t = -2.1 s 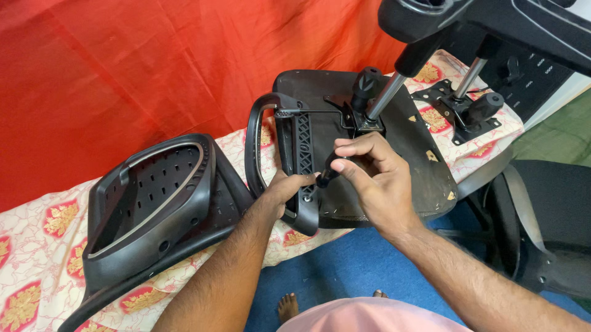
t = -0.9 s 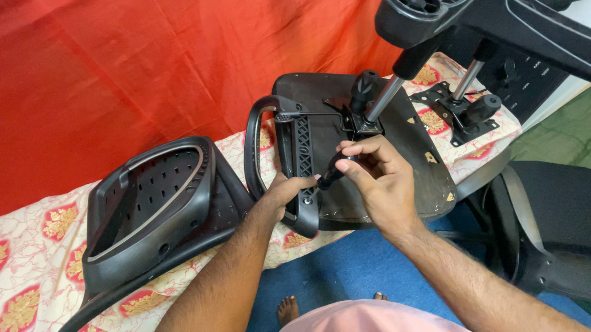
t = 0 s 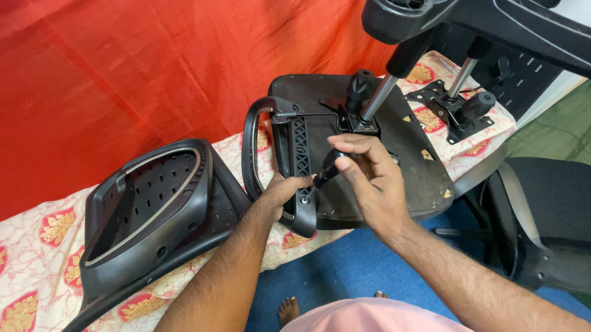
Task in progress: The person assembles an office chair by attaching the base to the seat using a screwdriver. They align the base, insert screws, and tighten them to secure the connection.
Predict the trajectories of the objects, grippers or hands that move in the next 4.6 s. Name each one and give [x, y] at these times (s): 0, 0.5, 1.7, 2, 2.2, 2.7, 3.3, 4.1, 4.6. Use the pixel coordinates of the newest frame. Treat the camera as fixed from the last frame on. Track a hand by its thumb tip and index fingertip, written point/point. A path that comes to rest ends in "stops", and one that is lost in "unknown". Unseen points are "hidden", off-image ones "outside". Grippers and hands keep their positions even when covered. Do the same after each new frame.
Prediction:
right hand: [341, 164]/[340, 149] [346, 166]/[343, 152] [343, 159]/[346, 144] [350, 162]/[347, 147] [339, 166]/[352, 145] [335, 158]/[349, 145] [342, 155]/[341, 137] [340, 162]/[341, 143] [345, 161]/[346, 144]

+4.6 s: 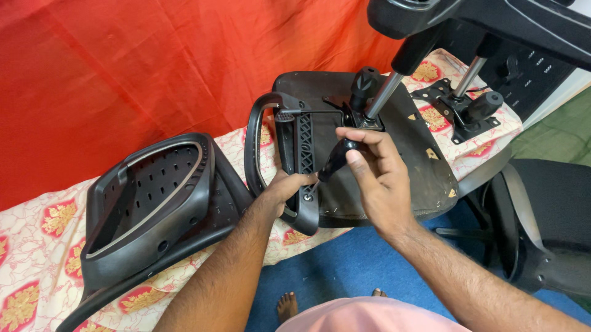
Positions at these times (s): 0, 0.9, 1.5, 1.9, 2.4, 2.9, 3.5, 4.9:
right hand: [350, 159]/[351, 142] [339, 154]/[342, 138] [337, 158]/[339, 143] [338, 152]/[345, 142] [340, 155]/[339, 138] [350, 153]/[344, 145] [337, 155]/[346, 141] [349, 150]/[345, 135]

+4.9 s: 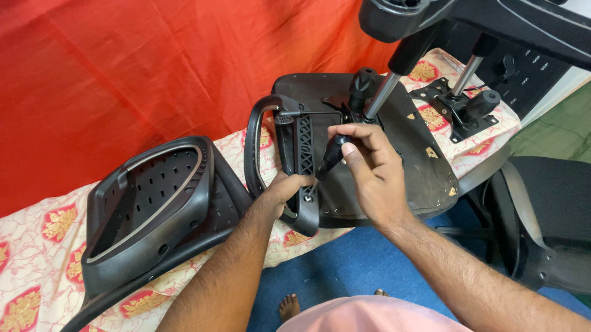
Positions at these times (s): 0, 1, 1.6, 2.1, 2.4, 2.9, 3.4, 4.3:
right hand: [345, 150]/[341, 135] [331, 155]/[339, 137] [338, 154]/[342, 139] [331, 152]/[344, 136] [333, 153]/[333, 131] [322, 158]/[327, 136] [319, 152]/[327, 136] [328, 144]/[327, 132]

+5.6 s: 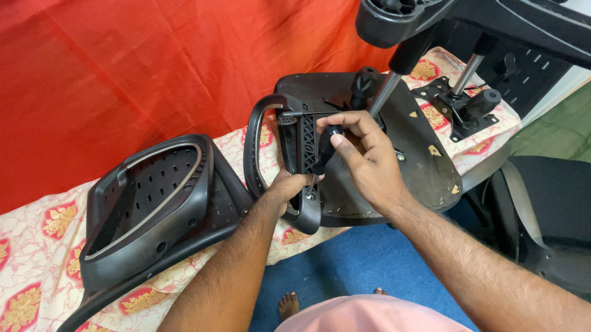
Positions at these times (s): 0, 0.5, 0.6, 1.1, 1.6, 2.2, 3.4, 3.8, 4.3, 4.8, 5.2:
black-handled screwdriver: [321, 160] [320, 162] [320, 164] [330, 165] [397, 195] [402, 247] [353, 231] [405, 213] [428, 207] [376, 229] [357, 234]
black loop armrest with silver trim: [279, 160] [279, 160] [279, 159] [278, 163] [281, 164] [276, 170] [282, 161] [296, 165] [296, 165] [293, 167] [288, 161]
small silver screw: [310, 196] [310, 195] [310, 195] [314, 196] [332, 217] hidden [330, 199] [400, 172] [444, 142] stops
left hand: [321, 177]/[314, 173] [321, 176]/[316, 176] [319, 178]/[316, 179] [320, 180]/[316, 180] [324, 186]/[315, 190] [317, 188]/[306, 192] [313, 175]/[304, 169] [380, 186]/[374, 185] [369, 179]/[365, 179] [289, 199]/[282, 215] [297, 200]/[296, 202]
right hand: [334, 141]/[330, 126] [332, 145]/[327, 129] [325, 151]/[330, 130] [341, 150]/[337, 132] [435, 168]/[434, 163] [411, 202]/[413, 211] [335, 198]/[335, 195] [400, 172]/[398, 174] [414, 168]/[411, 166] [340, 190]/[340, 194] [310, 194]/[327, 188]

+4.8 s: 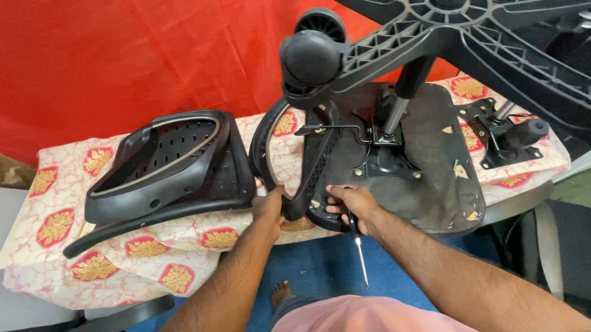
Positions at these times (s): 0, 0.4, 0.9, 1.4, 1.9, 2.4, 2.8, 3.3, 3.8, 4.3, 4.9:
black-handled screwdriver: [356, 235] [334, 234] [324, 234] [312, 233] [272, 223] [236, 223] [190, 243] [179, 245] [194, 250] [252, 246] [362, 236]
black loop armrest with silver trim: [294, 155] [291, 147] [312, 124] [310, 125] [248, 121] [191, 148] [176, 154] [178, 159] [194, 158] [189, 159] [171, 151]
left hand: [281, 184]/[273, 197] [290, 187]/[292, 189] [298, 189]/[280, 172] [281, 192]/[274, 172] [235, 162]/[230, 151] [150, 166]/[165, 158] [81, 172]/[109, 174] [97, 200]/[88, 191] [113, 205]/[86, 181] [167, 207]/[158, 191] [352, 253]/[349, 248]
right hand: [330, 188]/[331, 192] [298, 184]/[318, 183] [313, 189]/[312, 192] [295, 194]/[291, 194] [260, 181]/[262, 184] [205, 153]/[211, 167] [133, 187]/[144, 194] [140, 196]/[150, 199] [176, 198]/[182, 196] [252, 205]/[261, 195] [376, 213]/[379, 207]

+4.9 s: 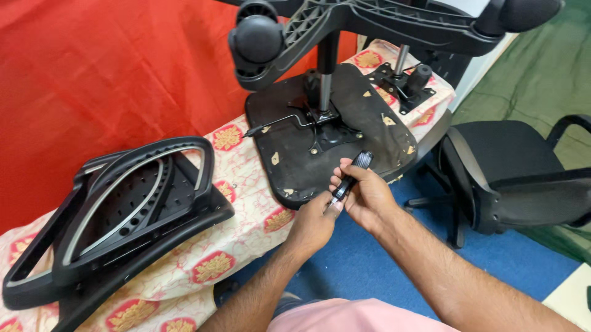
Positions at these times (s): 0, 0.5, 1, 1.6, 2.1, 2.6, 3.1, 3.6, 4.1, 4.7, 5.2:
black-handled screwdriver: [342, 189] [379, 137] [348, 85] [345, 68] [339, 75] [347, 72] [360, 61] [372, 101] [419, 125] [395, 96] [378, 83]
office chair seat with wheeled base: [329, 131] [319, 136] [335, 132] [334, 127] [328, 129] [328, 135] [326, 135] [316, 143] stops
left hand: [339, 206]/[335, 206] [273, 174]/[252, 185] [281, 170]/[275, 194] [281, 167]/[283, 195] [287, 175]/[289, 199] [287, 182]/[285, 202] [299, 182]/[282, 201] [368, 142]/[355, 139] [375, 142]/[365, 143] [367, 146]/[360, 148] [369, 112]/[357, 108]
right hand: [345, 166]/[345, 162] [372, 102]/[371, 97] [329, 56]/[332, 49] [327, 34]/[330, 27] [319, 44]/[320, 39] [320, 49]/[326, 46] [332, 45]/[331, 45] [366, 111]/[371, 105] [390, 93]/[392, 96] [381, 75]/[376, 77] [372, 81]/[365, 68]

